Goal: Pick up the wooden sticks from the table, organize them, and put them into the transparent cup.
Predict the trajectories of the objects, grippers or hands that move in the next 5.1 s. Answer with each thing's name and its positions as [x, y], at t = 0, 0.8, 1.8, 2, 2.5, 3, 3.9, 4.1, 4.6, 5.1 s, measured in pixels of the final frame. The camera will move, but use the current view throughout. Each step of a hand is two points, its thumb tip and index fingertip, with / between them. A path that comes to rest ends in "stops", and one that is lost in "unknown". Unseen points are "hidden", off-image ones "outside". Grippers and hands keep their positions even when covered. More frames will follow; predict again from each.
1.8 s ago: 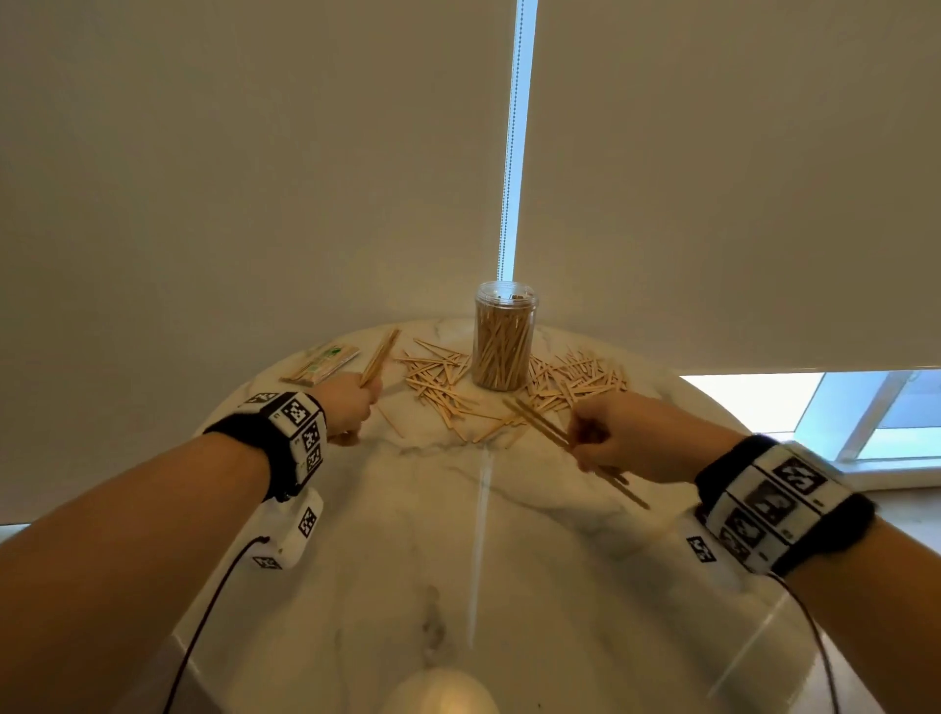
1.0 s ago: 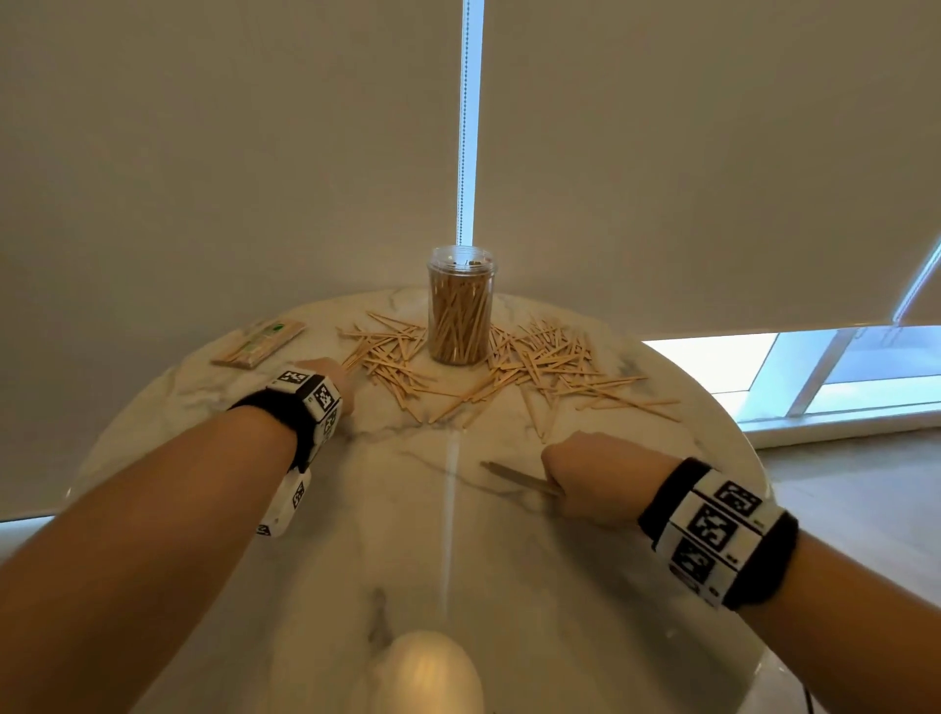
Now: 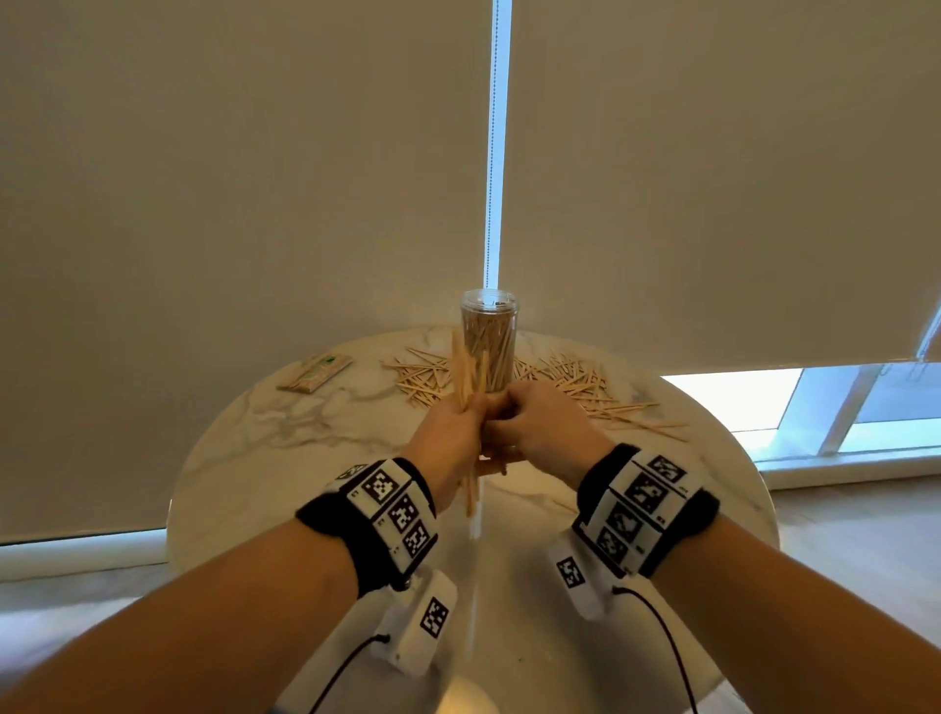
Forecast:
bundle of wooden sticks: [470, 409] [456, 424] [477, 445] [480, 432] [487, 402] [492, 411] [508, 275] [487, 288] [492, 289] [488, 308]
left hand: [480, 394]/[502, 401] [478, 417]/[484, 436] [511, 465]/[491, 426] [509, 477]/[489, 433] [430, 346]/[448, 378] [482, 362]/[477, 396] [502, 320]/[456, 283] [515, 321]/[455, 288] [508, 335]/[470, 307] [507, 337]/[469, 307]
right hand: [478, 425]/[483, 424] [530, 435]/[528, 436] [464, 396]/[494, 431] [458, 411]/[495, 441] [537, 381]/[556, 421] [517, 382]/[524, 433] [524, 246]/[539, 264] [499, 261]/[509, 270] [489, 262]/[501, 261] [483, 292]/[496, 291]

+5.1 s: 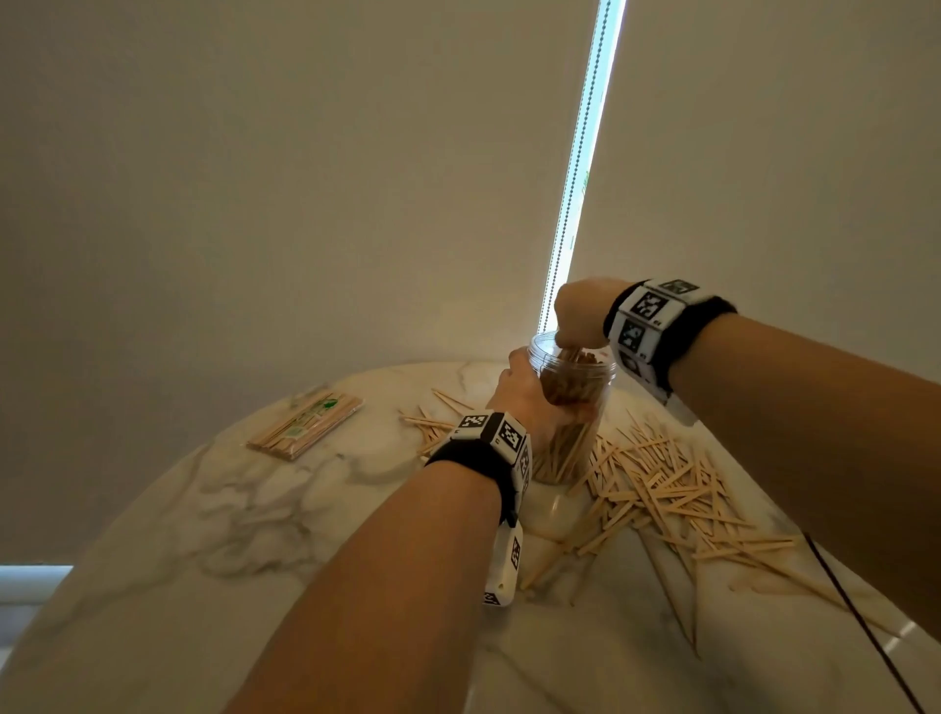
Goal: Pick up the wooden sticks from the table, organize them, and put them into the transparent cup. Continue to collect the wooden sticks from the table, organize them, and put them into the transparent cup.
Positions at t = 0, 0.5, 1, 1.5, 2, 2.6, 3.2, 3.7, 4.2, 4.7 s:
bundle of wooden sticks: [477, 493] [477, 493] [477, 493] [477, 493] [510, 551] [471, 580] [429, 682] [462, 520] [564, 407] [460, 388]
left hand: [594, 411]/[534, 352] [592, 412]/[534, 353] [531, 437]/[498, 394] [466, 430]/[468, 426] [533, 514]/[463, 484] [458, 558]/[440, 526] [432, 564]/[420, 553] [459, 503]/[452, 526] [568, 388]/[563, 403] [457, 357]/[468, 368]
right hand: [563, 336]/[585, 338] [558, 351]/[548, 357] [693, 454]/[699, 461] [724, 550]/[729, 548] [600, 549]/[661, 562] [661, 598]/[674, 584] [690, 635]/[680, 626] [705, 639]/[698, 625] [555, 450]/[530, 445] [494, 482]/[532, 461]

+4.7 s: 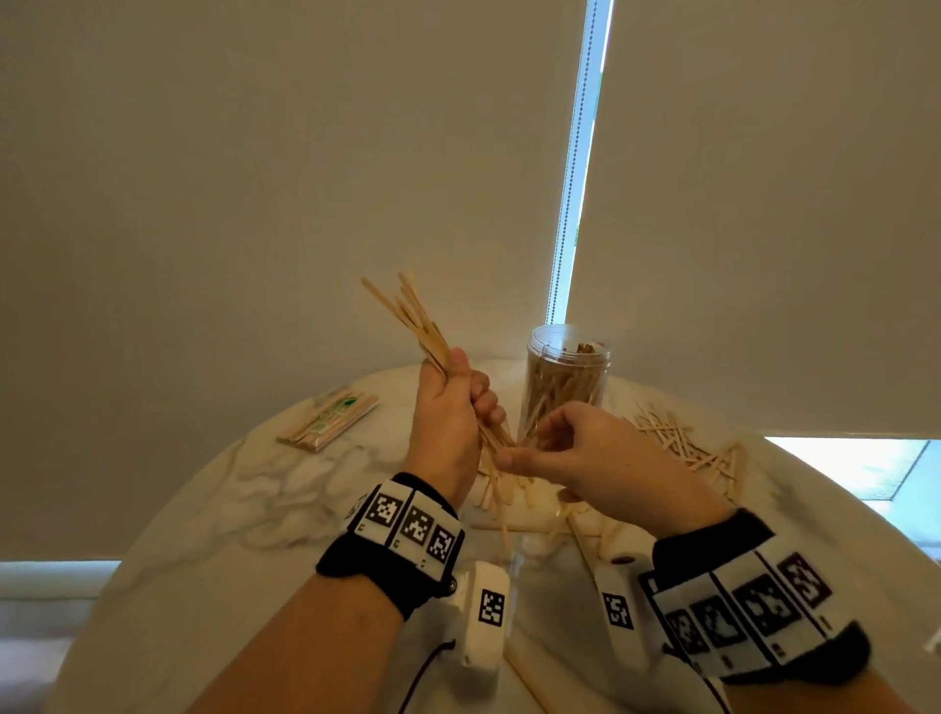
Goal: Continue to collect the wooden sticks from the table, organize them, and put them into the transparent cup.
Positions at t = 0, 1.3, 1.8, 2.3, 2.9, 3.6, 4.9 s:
bundle of wooden sticks: [453, 371] [556, 371] [644, 397] [619, 437] [577, 447] [569, 416] [633, 333]
left hand: [459, 351]/[470, 360] [560, 357]/[600, 393] [655, 424]/[644, 451] [648, 475]/[618, 471] [623, 458]/[586, 406] [539, 339]/[574, 389] [588, 393]/[513, 314]
right hand: [492, 457]/[530, 442] [557, 401]/[555, 439] [681, 305]/[662, 302] [622, 366]/[632, 410] [589, 403]/[625, 458] [599, 380]/[618, 436] [657, 314]/[642, 331]

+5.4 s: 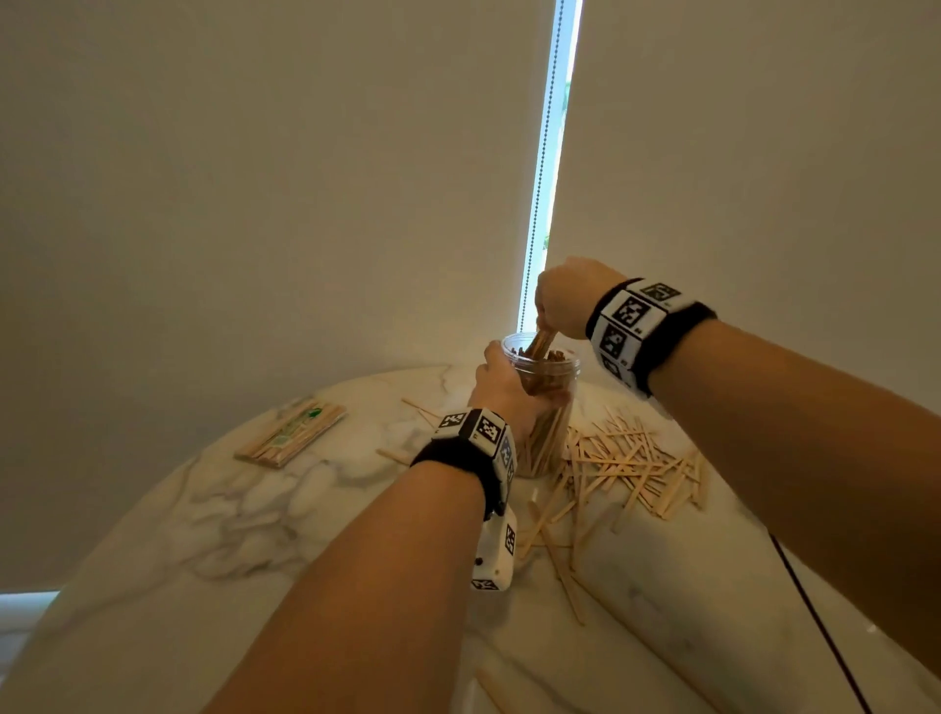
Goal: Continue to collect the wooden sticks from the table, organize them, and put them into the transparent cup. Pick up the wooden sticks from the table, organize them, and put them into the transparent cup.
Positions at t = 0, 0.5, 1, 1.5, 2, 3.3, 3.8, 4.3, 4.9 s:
bundle of wooden sticks: [543, 342] [528, 358] hidden hidden hidden hidden hidden hidden hidden
bundle of wooden sticks: hidden hidden hidden hidden [554, 527] [554, 527] [514, 543] [471, 560] [457, 561]
left hand: [574, 392]/[505, 344] [567, 394]/[503, 346] [563, 396]/[502, 347] [559, 399]/[500, 346] [512, 465]/[471, 440] [471, 486]/[424, 511] [464, 528]/[436, 512] [431, 589]/[413, 573] [431, 578]/[417, 582]
right hand: [539, 312]/[551, 313] [516, 339]/[532, 327] [531, 348]/[531, 345] [524, 349]/[534, 352] [566, 445]/[589, 463] [625, 543]/[626, 563] [555, 520]/[571, 521] [598, 567]/[606, 564] [605, 588]/[598, 629]

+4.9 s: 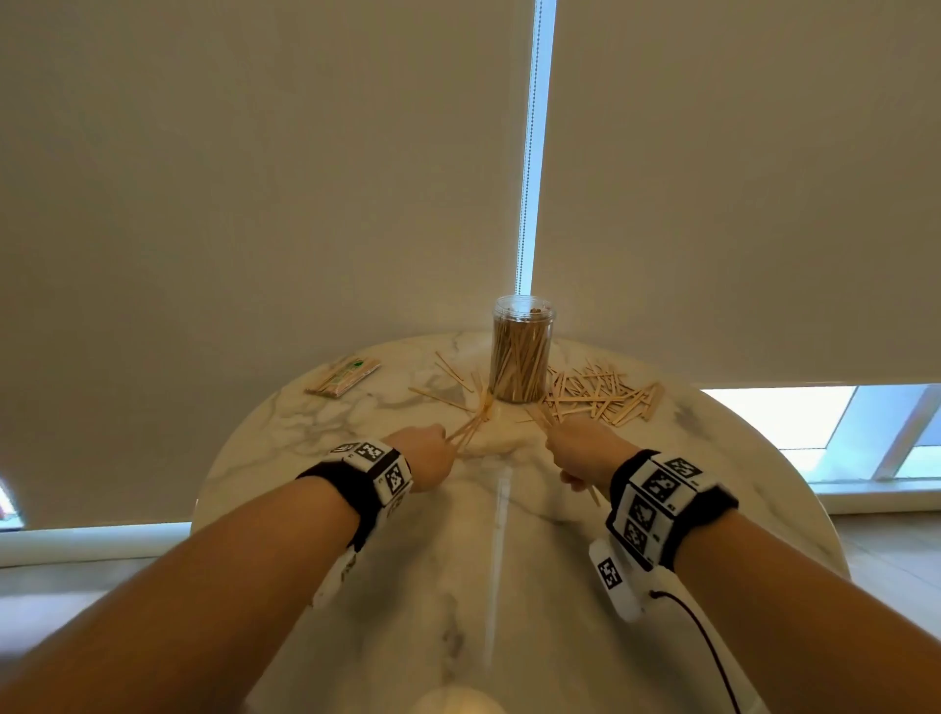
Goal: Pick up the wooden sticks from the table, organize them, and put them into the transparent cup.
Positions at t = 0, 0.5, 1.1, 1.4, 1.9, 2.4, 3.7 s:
bundle of wooden sticks: [463, 433] [501, 392] [438, 407] [473, 433] [495, 481] [497, 460] [492, 444]
left hand: [447, 443]/[439, 452] [468, 377]/[485, 405] [435, 357]/[454, 381] [502, 406]/[497, 423] [449, 413]/[435, 418] [484, 381]/[456, 389] [436, 372]/[426, 388]
right hand: [557, 446]/[552, 468] [500, 410]/[485, 422] [476, 437]/[484, 459] [463, 350]/[455, 378] [487, 514]/[501, 478] [511, 478]/[518, 469] [506, 461]/[517, 457]

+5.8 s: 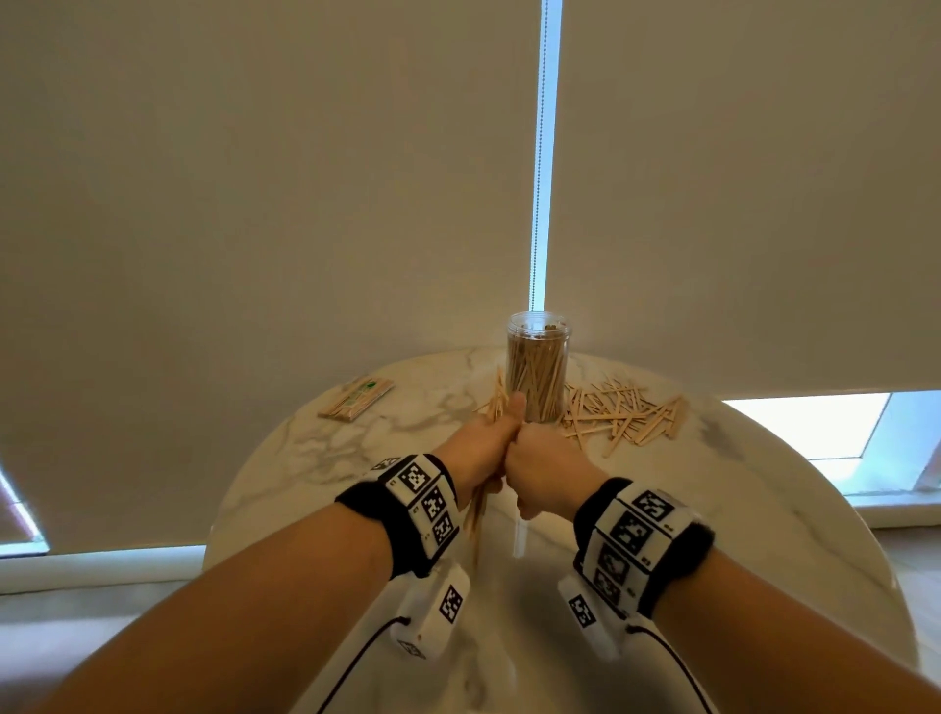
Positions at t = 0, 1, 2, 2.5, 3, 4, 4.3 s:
bundle of wooden sticks: [488, 456] [471, 439] [491, 426] [491, 436] [555, 310] [530, 314] hidden
left hand: [524, 394]/[528, 443] [482, 383]/[492, 401] [444, 350]/[490, 372] [478, 382]/[470, 429] [514, 361]/[497, 351] [563, 352]/[515, 313] [562, 354]/[515, 312]
right hand: [499, 483]/[501, 484] [477, 407]/[497, 394] [499, 459]/[523, 479] [468, 453]/[495, 449] [563, 298]/[568, 307] [536, 313]/[536, 309] [530, 324]/[536, 327]

